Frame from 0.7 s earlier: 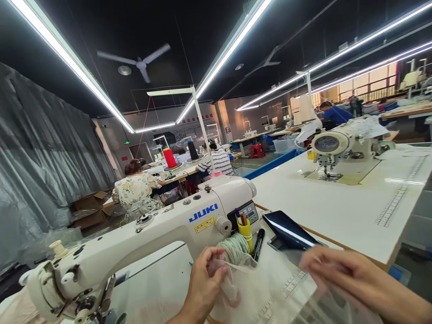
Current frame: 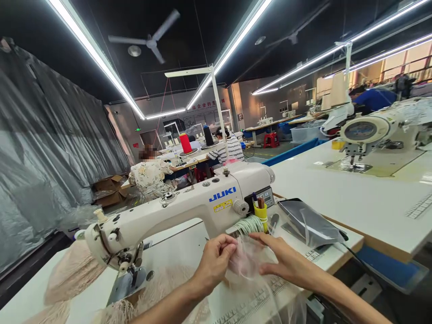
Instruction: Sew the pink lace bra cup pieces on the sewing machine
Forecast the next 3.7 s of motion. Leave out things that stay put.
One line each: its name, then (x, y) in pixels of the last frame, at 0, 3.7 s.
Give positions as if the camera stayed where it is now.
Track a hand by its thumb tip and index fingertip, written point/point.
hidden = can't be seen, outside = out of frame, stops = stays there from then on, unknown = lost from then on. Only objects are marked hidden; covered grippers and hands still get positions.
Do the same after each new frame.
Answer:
pink lace bra cup piece: (172, 290) outside
sheer pink mesh lining piece: (251, 268) outside
left hand: (240, 243)/(238, 247) outside
right hand: (258, 268)/(252, 240) outside

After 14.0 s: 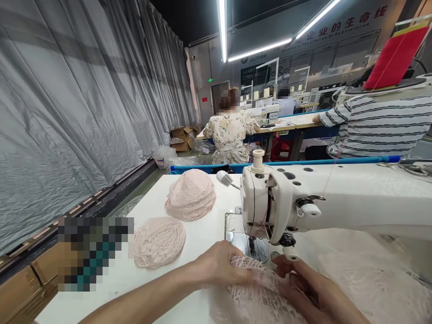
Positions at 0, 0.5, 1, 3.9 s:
pink lace bra cup piece: (255, 290) (254, 301) outside (245, 295)
left hand: (259, 279)/(238, 277) (259, 313)/(241, 268) outside (232, 265)/(231, 270)
right hand: (280, 274)/(280, 277) (275, 283)/(291, 304) outside unknown

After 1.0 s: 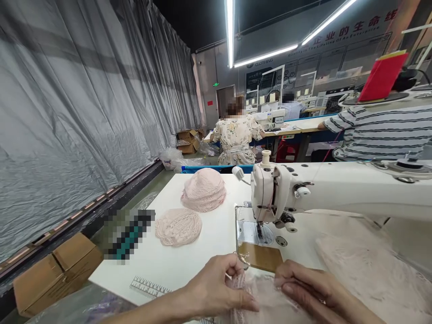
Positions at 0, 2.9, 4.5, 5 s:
pink lace bra cup piece: (262, 299) (256, 266) (264, 236) (263, 238)
left hand: (263, 313)/(240, 280) (244, 244)/(243, 249) (263, 246)/(262, 257) (262, 251)/(263, 263)

